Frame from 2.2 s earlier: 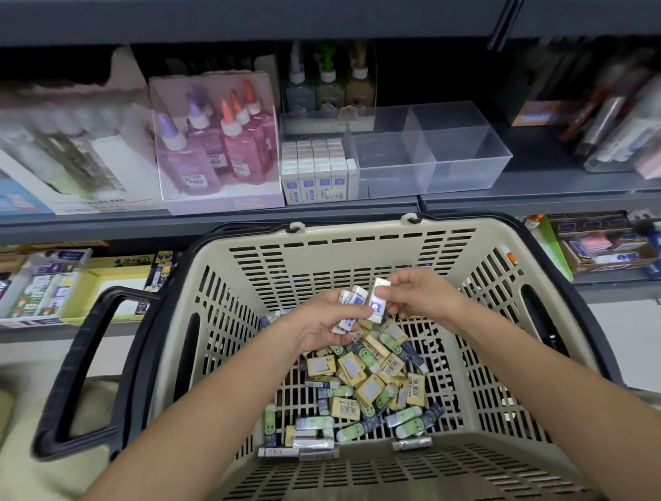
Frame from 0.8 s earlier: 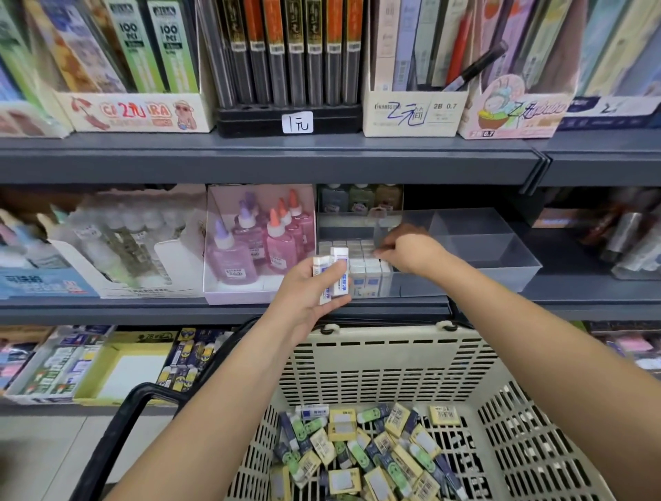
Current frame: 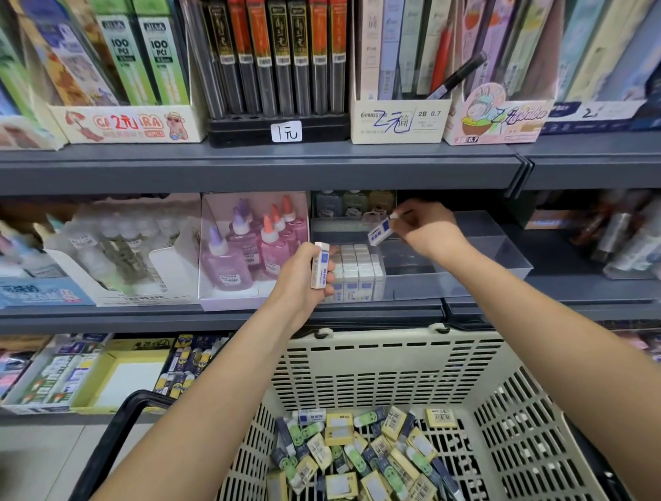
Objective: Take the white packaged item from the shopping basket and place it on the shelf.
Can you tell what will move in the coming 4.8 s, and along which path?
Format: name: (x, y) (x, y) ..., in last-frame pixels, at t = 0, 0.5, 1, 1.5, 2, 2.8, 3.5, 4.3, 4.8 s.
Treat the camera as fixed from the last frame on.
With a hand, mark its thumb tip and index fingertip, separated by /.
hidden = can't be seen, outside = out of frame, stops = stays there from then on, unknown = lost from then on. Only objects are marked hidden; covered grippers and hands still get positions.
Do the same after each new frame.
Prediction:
white eraser with blue label: (381, 230) (375, 252) hidden hidden hidden hidden hidden hidden hidden
white eraser with blue label: (320, 265) (325, 262) (343, 265) (331, 226) (319, 247) hidden hidden hidden hidden
left hand: (320, 251)/(336, 254) (326, 257)/(327, 250) (338, 259)/(350, 255) (303, 283)/(302, 271) (313, 289)/(311, 275) (319, 456)/(313, 442) outside outside outside/(355, 491)
right hand: (393, 218)/(393, 214) (372, 243)/(374, 244) (346, 245)/(344, 247) (336, 220)/(334, 216) (322, 238)/(318, 241) outside/(346, 467) outside outside outside

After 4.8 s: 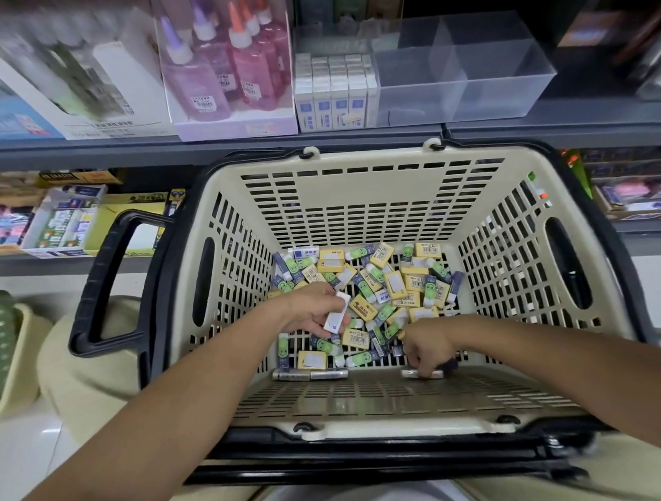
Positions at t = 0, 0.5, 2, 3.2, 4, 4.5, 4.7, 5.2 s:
bunch of white erasers: (336, 312) (342, 302) (297, 298) (281, 269) (292, 265) (244, 276) (245, 274) (291, 245)
white eraser with blue label: (421, 373) (345, 276) hidden hidden hidden hidden hidden hidden
white eraser with blue label: (291, 375) (291, 375) (291, 375) (285, 375) (301, 257) hidden hidden hidden
white eraser with blue label: (304, 253) (304, 253) (304, 253) (304, 253) (304, 253) (305, 252) (301, 258) (338, 219)
left hand: (345, 308)/(343, 302) (360, 273)/(363, 286) (318, 284)/(319, 282) (300, 251)/(288, 251) (317, 243)/(313, 247) (266, 257)/(255, 252) (266, 255)/(254, 252) (313, 228)/(299, 228)
right hand: (415, 372)/(412, 366) (346, 297)/(351, 294) (329, 363)/(333, 357) (289, 368)/(301, 363) (307, 264)/(307, 260) (322, 253)/(315, 243) (320, 260)/(314, 248) (351, 224)/(352, 226)

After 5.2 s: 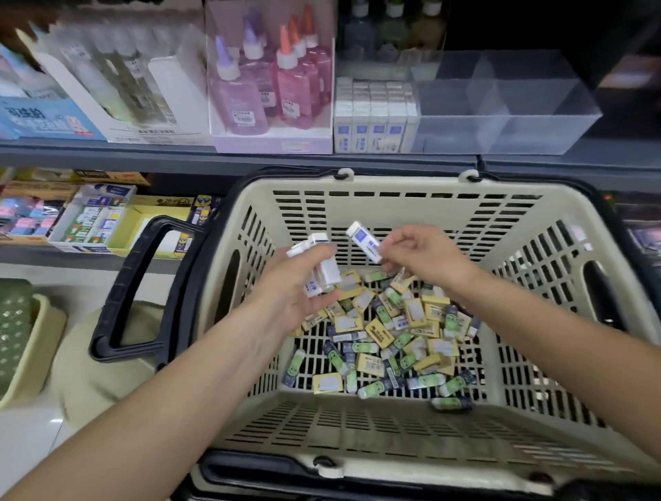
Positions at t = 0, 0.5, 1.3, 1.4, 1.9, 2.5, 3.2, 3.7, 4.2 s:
bunch of white erasers: (316, 264) (353, 256) (341, 263) (343, 267) (345, 229) (337, 120) (303, 125) (314, 127) (310, 129)
white eraser with blue label: hidden hidden (417, 317) (413, 319) (407, 245) (434, 83) (345, 84) hidden hidden
white eraser with blue label: hidden hidden hidden hidden hidden hidden hidden (331, 119) (351, 87)
left hand: (341, 250)/(325, 248) (369, 248)/(359, 247) (361, 256)/(351, 255) (364, 258)/(354, 257) (364, 218)/(352, 210) (352, 106)/(338, 98) (320, 114)/(304, 104) (335, 120)/(319, 103) (335, 126)/(317, 103)
right hand: (378, 248)/(379, 250) (408, 306)/(406, 291) (444, 315)/(432, 309) (436, 316)/(427, 309) (425, 233)/(414, 224) (451, 76)/(452, 68) (347, 69)/(340, 81) (318, 83)/(318, 96) (353, 61)/(351, 59)

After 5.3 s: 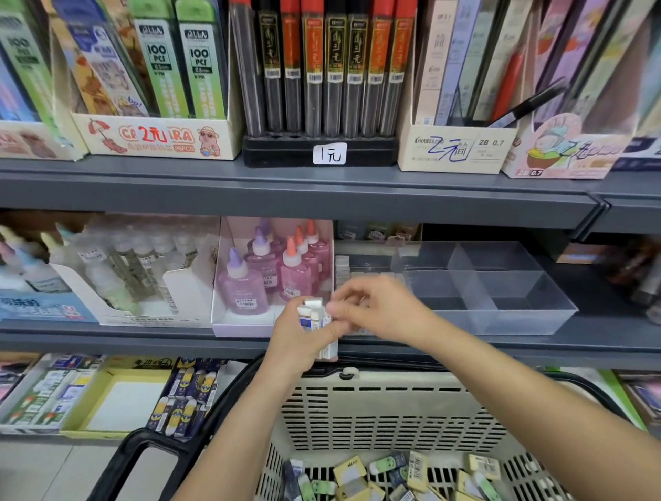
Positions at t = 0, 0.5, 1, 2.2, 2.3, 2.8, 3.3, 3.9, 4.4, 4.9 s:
bunch of white erasers: (318, 326) (312, 324) (305, 321) (306, 320) (305, 318) (306, 315) (307, 316) (301, 322) stops
white eraser with blue label: hidden (341, 324) (361, 243) hidden hidden hidden hidden hidden hidden hidden
white eraser with blue label: hidden hidden hidden (338, 307) (350, 280) (342, 249) (341, 252) hidden hidden hidden
white eraser with blue label: hidden hidden hidden hidden hidden (313, 313) (319, 314) (341, 301) (333, 307) (363, 255)
left hand: (349, 325)/(326, 304) (341, 333)/(326, 307) (333, 318)/(315, 299) (320, 314)/(318, 302) (315, 314)/(316, 302) (319, 312)/(313, 302) (327, 313)/(322, 305) (318, 310)/(323, 303) (331, 324)/(328, 309) (314, 313)/(317, 305)
right hand: (326, 304)/(330, 308) (349, 295)/(338, 298) (371, 230)/(370, 235) (341, 283)/(338, 284) (353, 263)/(352, 260) (344, 240)/(345, 243) (354, 243)/(349, 252) (347, 278)/(341, 280) (343, 286)/(334, 287) (371, 242)/(367, 241)

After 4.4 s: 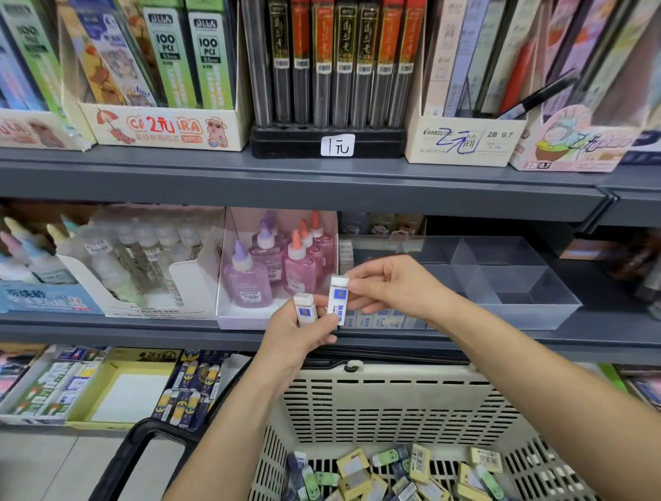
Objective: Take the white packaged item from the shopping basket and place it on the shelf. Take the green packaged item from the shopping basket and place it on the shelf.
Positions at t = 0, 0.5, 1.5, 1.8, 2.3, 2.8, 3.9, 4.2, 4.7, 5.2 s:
bunch of white erasers: (306, 310) (307, 312) (330, 303) (338, 292) (364, 252) (360, 263) hidden hidden hidden hidden
white eraser with blue label: (338, 300) (368, 249) hidden hidden hidden hidden hidden hidden hidden hidden
left hand: (336, 317)/(333, 302) (319, 306)/(322, 298) (327, 306)/(333, 290) (329, 302)/(339, 298) (336, 311)/(329, 295) (340, 314)/(341, 295) outside/(328, 488) (307, 491)/(315, 475) (303, 485)/(314, 486) (305, 496)/(319, 491)
right hand: (348, 279)/(339, 280) (375, 236)/(372, 234) (331, 281)/(325, 282) (347, 273)/(337, 269) (378, 235)/(372, 239) (364, 252)/(363, 262) outside outside/(397, 492) outside outside

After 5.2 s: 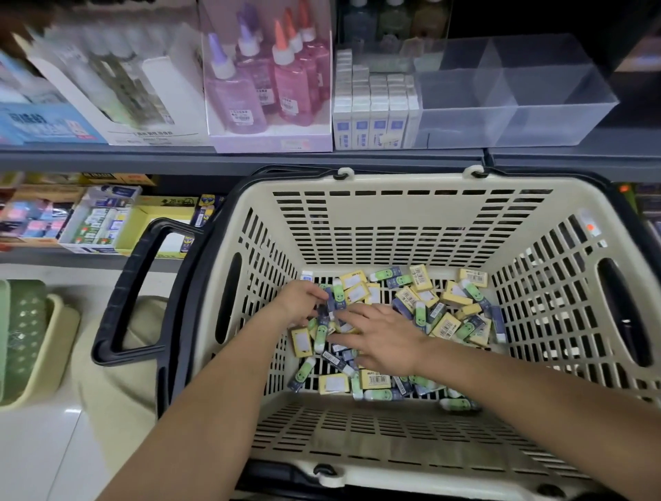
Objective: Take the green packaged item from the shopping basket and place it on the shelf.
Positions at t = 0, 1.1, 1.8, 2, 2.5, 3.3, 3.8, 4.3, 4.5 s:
white eraser with blue label: (307, 277) hidden (336, 267) (338, 268) (332, 259) (340, 269) (349, 269) (358, 262) (365, 259)
left hand: (309, 295)/(322, 294) (318, 298)/(309, 284) (352, 254)/(350, 258) (354, 261)/(350, 261) (347, 260)/(344, 254) (349, 261)/(349, 266) (355, 263)/(355, 256) (359, 267)/(371, 262) (364, 257)/(376, 261)
right hand: (352, 357)/(326, 333) (438, 324)/(431, 295) (441, 320)/(444, 304) (444, 307)/(443, 295) (371, 373)/(360, 361) (439, 312)/(447, 303) (387, 372)/(360, 352) (401, 264)/(394, 254) (376, 246)/(365, 235)

